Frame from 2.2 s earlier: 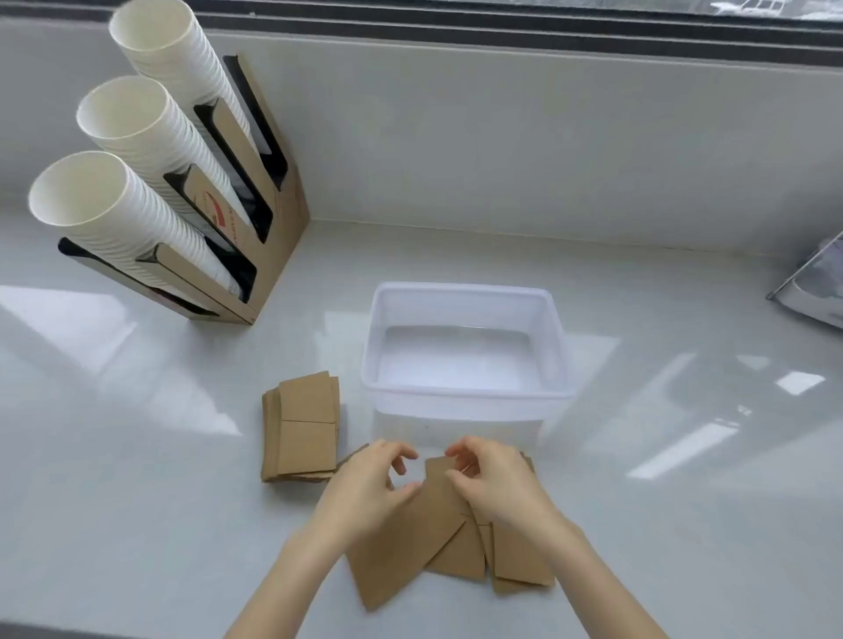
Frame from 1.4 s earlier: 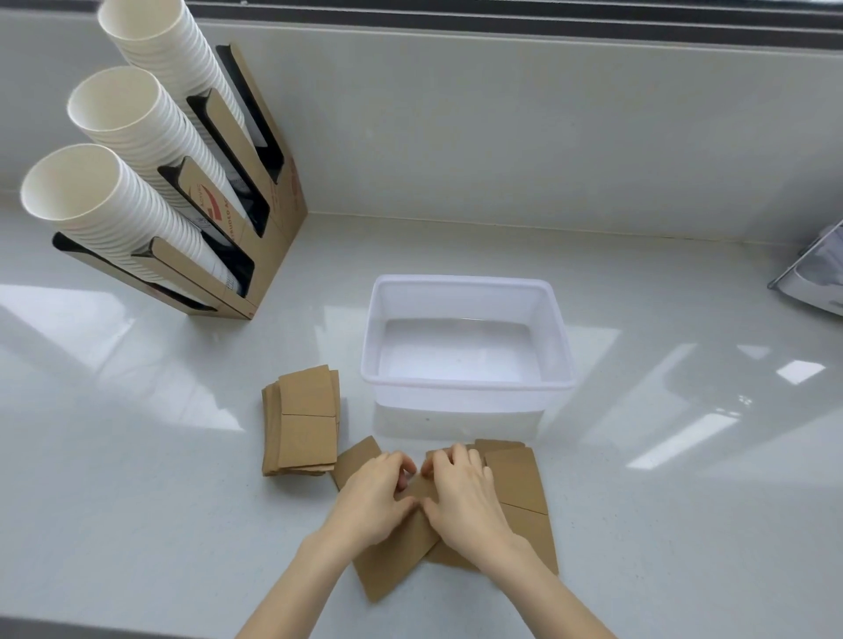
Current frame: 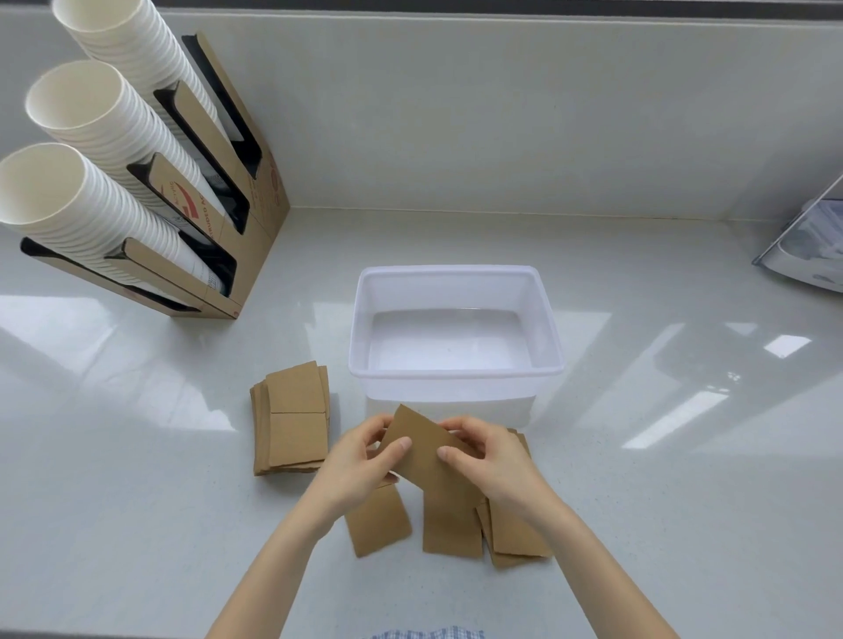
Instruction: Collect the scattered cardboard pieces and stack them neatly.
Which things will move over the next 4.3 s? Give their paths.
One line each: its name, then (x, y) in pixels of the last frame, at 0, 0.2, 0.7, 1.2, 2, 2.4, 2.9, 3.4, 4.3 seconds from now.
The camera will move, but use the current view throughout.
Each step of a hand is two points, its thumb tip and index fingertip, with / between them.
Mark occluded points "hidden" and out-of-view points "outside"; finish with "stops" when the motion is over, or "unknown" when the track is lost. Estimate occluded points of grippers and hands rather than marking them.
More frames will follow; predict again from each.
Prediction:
brown cardboard sleeve: (516, 524) (516, 524) (509, 495) (497, 457) (434, 446) (407, 438) (407, 437) (404, 435) hidden
brown cardboard sleeve: hidden (508, 549) (508, 549) (508, 549) (508, 549) (498, 500) (505, 491) (501, 467) (413, 440)
left hand: (407, 434)/(417, 425) (389, 429)/(399, 422) (379, 428)/(387, 418) (386, 425)/(402, 416) (396, 433)/(403, 417) (370, 426)/(380, 421) (368, 422)/(380, 416) (370, 421)/(385, 419) (375, 426)/(380, 414)
right hand: (436, 442)/(426, 430) (487, 424)/(489, 406) (494, 460)/(515, 413) (486, 414)/(478, 394) (459, 413)/(449, 395) (477, 483)/(513, 449) (502, 455)/(504, 439) (495, 428)/(491, 415) (478, 414)/(470, 408)

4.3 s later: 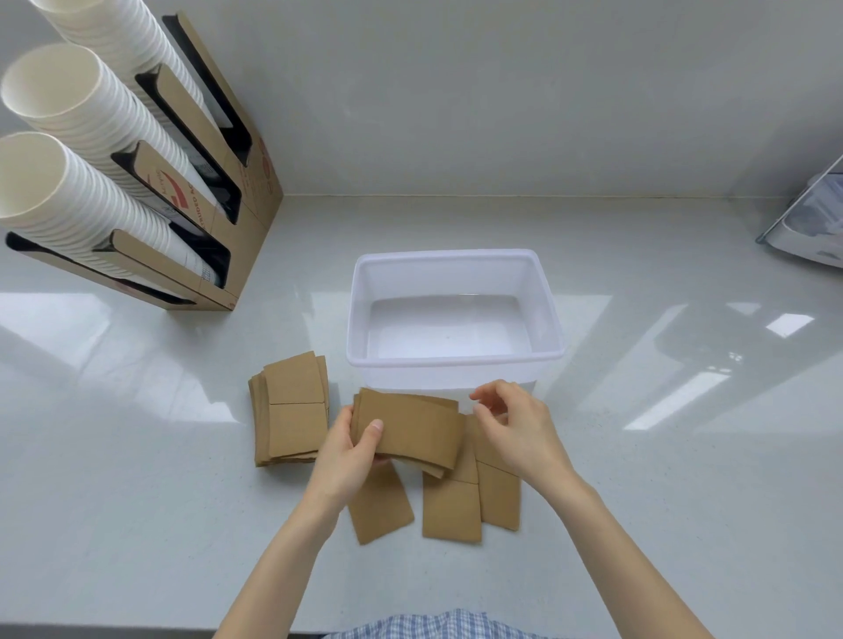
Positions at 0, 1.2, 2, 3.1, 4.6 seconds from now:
brown cardboard sleeve: (411, 428) (394, 419) hidden hidden hidden
brown cardboard sleeve: (452, 498) (489, 430) (426, 436) (407, 441) hidden
brown cardboard sleeve: (498, 485) (498, 485) (498, 485) (496, 435) (300, 410)
brown cardboard sleeve: (379, 501) (379, 501) (379, 501) (379, 501) (361, 486)
left hand: (375, 414)/(379, 403) (365, 406)/(373, 395) (391, 414)/(389, 398) (368, 415)/(374, 405) (272, 400)/(267, 387)
right hand: (478, 400)/(470, 394) (502, 401)/(483, 387) (469, 398)/(469, 381) (499, 392)/(487, 385) (352, 487)/(393, 432)

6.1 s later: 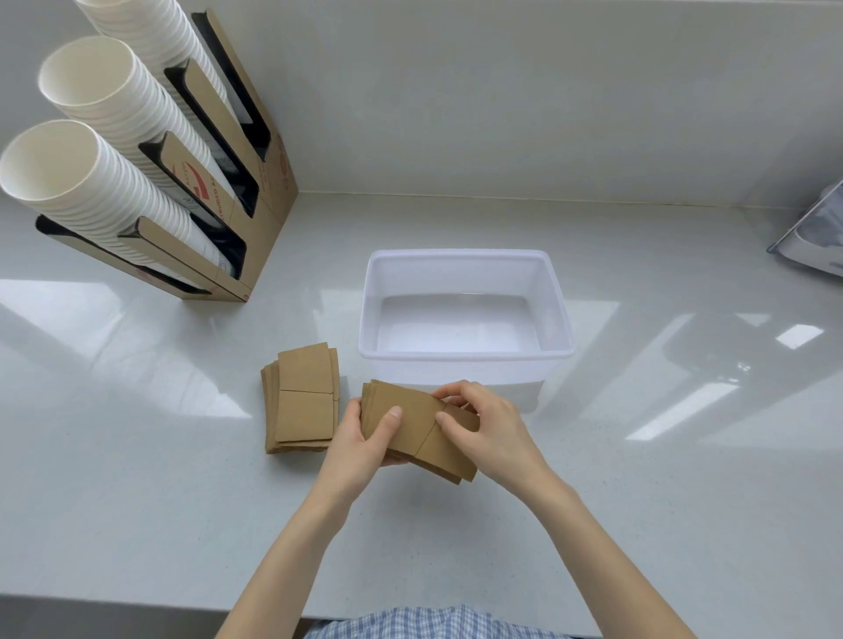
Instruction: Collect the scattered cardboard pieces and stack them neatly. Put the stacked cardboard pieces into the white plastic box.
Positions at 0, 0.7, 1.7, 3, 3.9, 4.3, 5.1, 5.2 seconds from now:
brown cardboard sleeve: (424, 430) (447, 423) (411, 403) hidden hidden hidden hidden hidden
stack of brown cardboard sleeves: (302, 398) (302, 398) (302, 398) (299, 394) (302, 412) (313, 432) (370, 413) (391, 418)
left hand: (394, 402)/(391, 392) (417, 426)/(416, 401) (371, 391)/(370, 379) (282, 345)/(261, 338) (300, 395)/(298, 385) (313, 416)/(305, 391) (367, 420)/(343, 366) (377, 434)/(352, 370)
right hand: (438, 407)/(429, 394) (478, 430)/(474, 403) (435, 420)/(440, 393) (308, 393)/(331, 390) (301, 422)/(304, 412) (323, 449)/(320, 422) (390, 460)/(421, 388) (415, 456)/(445, 380)

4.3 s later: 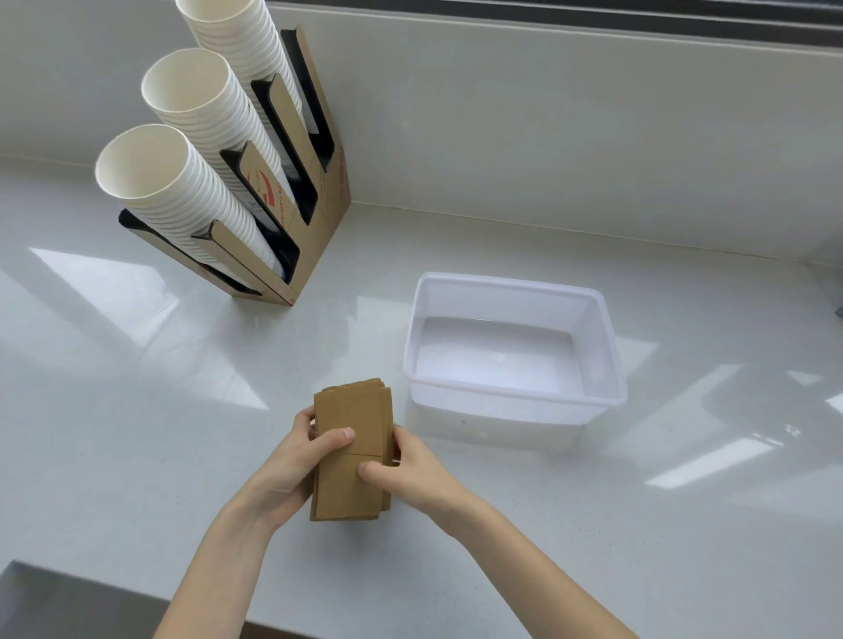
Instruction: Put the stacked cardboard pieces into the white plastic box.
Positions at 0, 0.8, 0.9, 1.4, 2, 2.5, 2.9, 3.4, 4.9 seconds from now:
stack of brown cardboard sleeves: (352, 451) (412, 441) (433, 448) (474, 453) (483, 461) (487, 464) (485, 468) (485, 462) (480, 444)
left hand: (355, 436)/(345, 406) (414, 451)/(387, 387) (421, 466)/(396, 393) (453, 494)/(437, 414) (464, 504)/(446, 406) (474, 505)/(448, 402) (464, 504)/(436, 398) (466, 494)/(441, 400) (454, 426)/(455, 371)
right hand: (360, 470)/(358, 441) (431, 495)/(460, 418) (456, 493)/(486, 413) (501, 487)/(533, 401) (502, 503)/(550, 419) (505, 506)/(536, 423) (505, 506)/(543, 422) (504, 496)/(539, 418) (480, 419)/(489, 364)

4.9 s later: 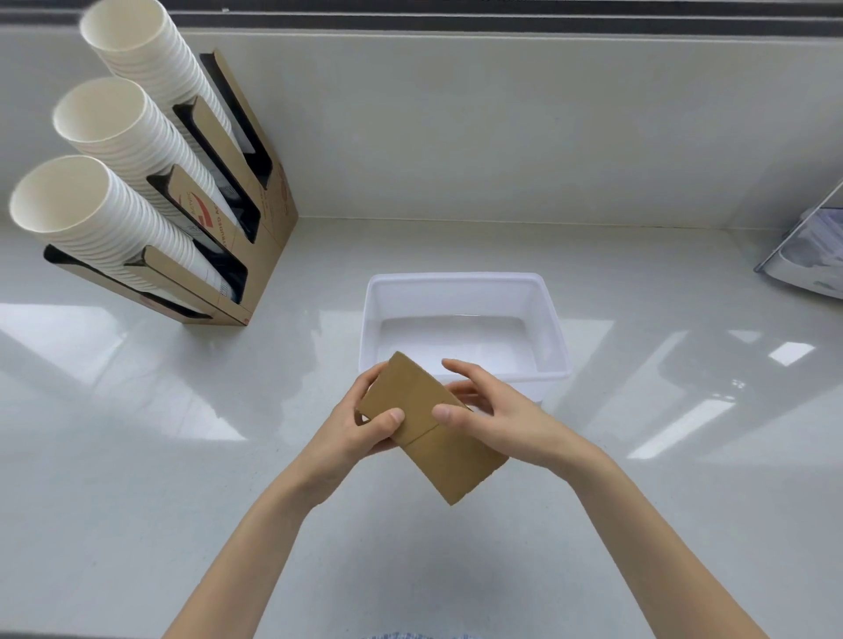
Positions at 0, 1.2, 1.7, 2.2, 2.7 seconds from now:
stack of brown cardboard sleeves: (432, 428) (427, 311) (395, 332) (394, 340) (393, 341)
left hand: (403, 414)/(405, 365) (353, 308)/(355, 301) (361, 310)/(376, 301) stops
right hand: (428, 404)/(436, 353) (426, 293)/(420, 312) (393, 316)/(397, 331) (393, 309)/(402, 333) (387, 310)/(397, 328)

